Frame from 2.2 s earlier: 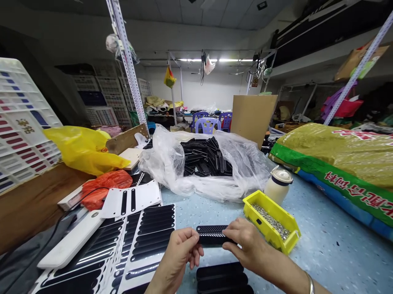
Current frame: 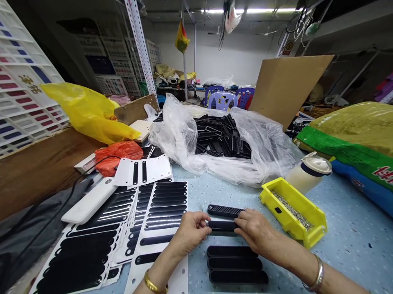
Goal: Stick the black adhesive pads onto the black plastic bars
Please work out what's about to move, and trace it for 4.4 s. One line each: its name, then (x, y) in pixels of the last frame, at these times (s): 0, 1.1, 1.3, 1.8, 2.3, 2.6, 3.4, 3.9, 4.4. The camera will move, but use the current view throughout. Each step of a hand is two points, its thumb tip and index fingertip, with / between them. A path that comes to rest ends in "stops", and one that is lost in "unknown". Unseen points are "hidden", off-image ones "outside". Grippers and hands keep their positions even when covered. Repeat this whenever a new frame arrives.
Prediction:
left hand: (210, 232)/(213, 223) (212, 228)/(213, 221) (213, 221)/(213, 222) stops

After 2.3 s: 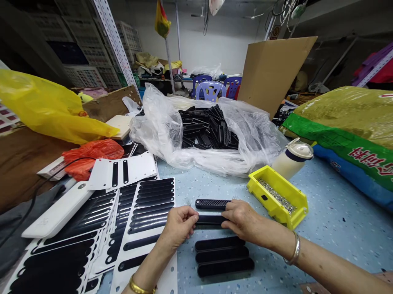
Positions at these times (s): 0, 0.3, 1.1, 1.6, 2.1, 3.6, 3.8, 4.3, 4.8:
black adhesive pad: (209, 220) (210, 219) (210, 219) (210, 219) (209, 219) (211, 218) (219, 217) (211, 217) (213, 219)
black perforated plastic bar: (209, 224) (210, 223) (210, 223) (210, 224) (209, 223) (211, 221) (220, 219) (211, 219) (213, 222)
left hand: (202, 216)/(199, 218) (202, 215)/(200, 218) (201, 215)/(199, 218) (202, 215)/(200, 218) (201, 216)/(200, 218) (197, 213)/(205, 208) (211, 238)/(227, 222) (223, 250)/(229, 225) (208, 222)/(207, 213)
right hand: (224, 223)/(230, 228) (224, 222)/(227, 227) (224, 224)/(224, 224) (224, 222)/(222, 222) (224, 222)/(223, 223) (223, 224)/(227, 227) (224, 222)/(227, 226) stops

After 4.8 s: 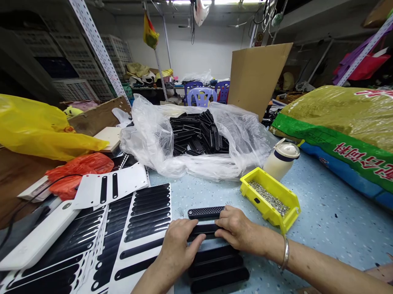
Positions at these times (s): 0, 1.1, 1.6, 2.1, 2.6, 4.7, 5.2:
white backing sheet of black pads: (145, 239) (145, 239) (145, 239) (145, 239) (145, 239) (149, 257) (153, 254)
black adhesive pad: (206, 229) (209, 229) (212, 228) (211, 228) (219, 227) (212, 236) (212, 236)
black perforated plastic bar: (206, 232) (209, 232) (212, 230) (211, 231) (221, 232) (212, 241) (212, 241)
left hand: (201, 232)/(200, 223) (200, 223)/(203, 229) (200, 222)/(203, 230) (195, 223)/(203, 221) (215, 255)/(227, 234) (119, 265)/(121, 258) (111, 292)/(112, 280)
right hand: (217, 232)/(219, 233) (222, 233)/(221, 231) (231, 227)/(228, 218) (228, 222)/(228, 230) (229, 222)/(230, 233) (266, 230)/(259, 232) outside

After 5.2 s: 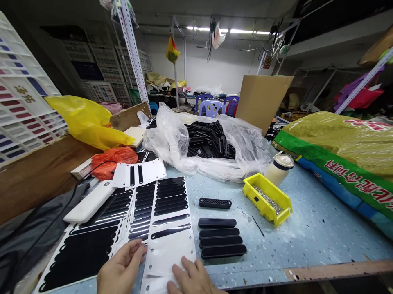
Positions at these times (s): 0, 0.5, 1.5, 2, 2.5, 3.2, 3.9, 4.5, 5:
white backing sheet of black pads: (170, 229) (171, 224) (176, 214) stops
black adhesive pad: (217, 222) (217, 222) (217, 219) (215, 227) (214, 231) (213, 231) (215, 230) (206, 227) (211, 217)
black perforated plastic bar: (217, 225) (217, 225) (217, 221) (215, 229) (214, 234) (213, 233) (215, 233) (206, 230) (211, 219)
left hand: (145, 244)/(142, 240) (191, 229)/(199, 222) (202, 215)/(211, 212) (204, 224)/(213, 222) (207, 228)/(215, 227) (216, 232)/(220, 232) (212, 233)/(215, 232) (213, 230)/(216, 228) (202, 222)/(205, 215)
right hand: (168, 288)/(172, 272) (177, 284)/(184, 288) (227, 208)/(223, 218) (223, 224)/(228, 239) (224, 232)/(225, 229) (217, 229)/(224, 234) (219, 246)/(227, 239) (211, 225)/(228, 235) (223, 201)/(224, 218)

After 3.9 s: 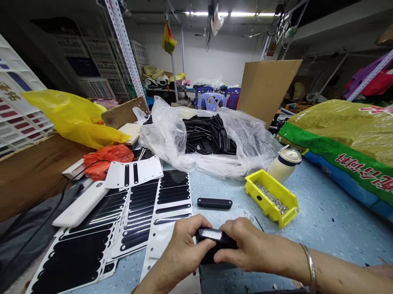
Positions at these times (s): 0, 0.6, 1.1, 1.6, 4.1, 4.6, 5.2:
white backing sheet of black pads: (172, 217) (172, 217) (172, 217) (172, 217) (167, 235) (163, 231) (165, 235)
black adhesive pad: (213, 235) (203, 232) (209, 220) (215, 220) (215, 228) stops
black adhesive pad: hidden hidden hidden hidden (166, 232) (159, 223) (158, 214)
black perforated plastic bar: (213, 238) (203, 235) (209, 223) (215, 223) (215, 230) stops
left hand: (209, 240)/(212, 239) (210, 236)/(213, 234) (198, 227)/(201, 219) (203, 226)/(207, 220) (149, 230)/(151, 225) (149, 229)/(150, 229) (151, 226)/(152, 227)
right hand: (217, 255)/(226, 246) (208, 230)/(227, 242) (221, 204)/(222, 221) (225, 223)/(225, 216) unknown

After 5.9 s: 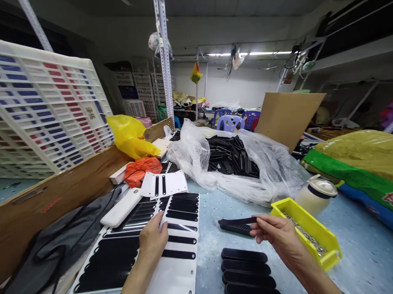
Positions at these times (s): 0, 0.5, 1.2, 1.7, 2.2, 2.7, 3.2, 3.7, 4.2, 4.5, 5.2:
white backing sheet of black pads: (179, 241) (180, 232) stops
black adhesive pad: (238, 221) (239, 237) (240, 222) (245, 213) (238, 222) (230, 229) stops
black perforated plastic bar: (239, 229) (239, 229) (239, 229) (239, 229) (238, 225) (231, 234) stops
left hand: (165, 221)/(167, 214) (222, 223)/(218, 237) (230, 217)/(225, 223) (225, 212)/(221, 219) (222, 227)/(226, 226) (218, 234)/(223, 235) (219, 234)/(223, 230) (220, 234)/(222, 230) (221, 233)/(222, 231) (222, 231)/(222, 230) (222, 225)/(222, 226)
right hand: (256, 218)/(251, 218) (272, 254)/(260, 249) (252, 231)/(247, 228) (259, 221)/(259, 228) (254, 224)/(254, 230) (245, 229)/(247, 237) (243, 231)/(246, 240) stops

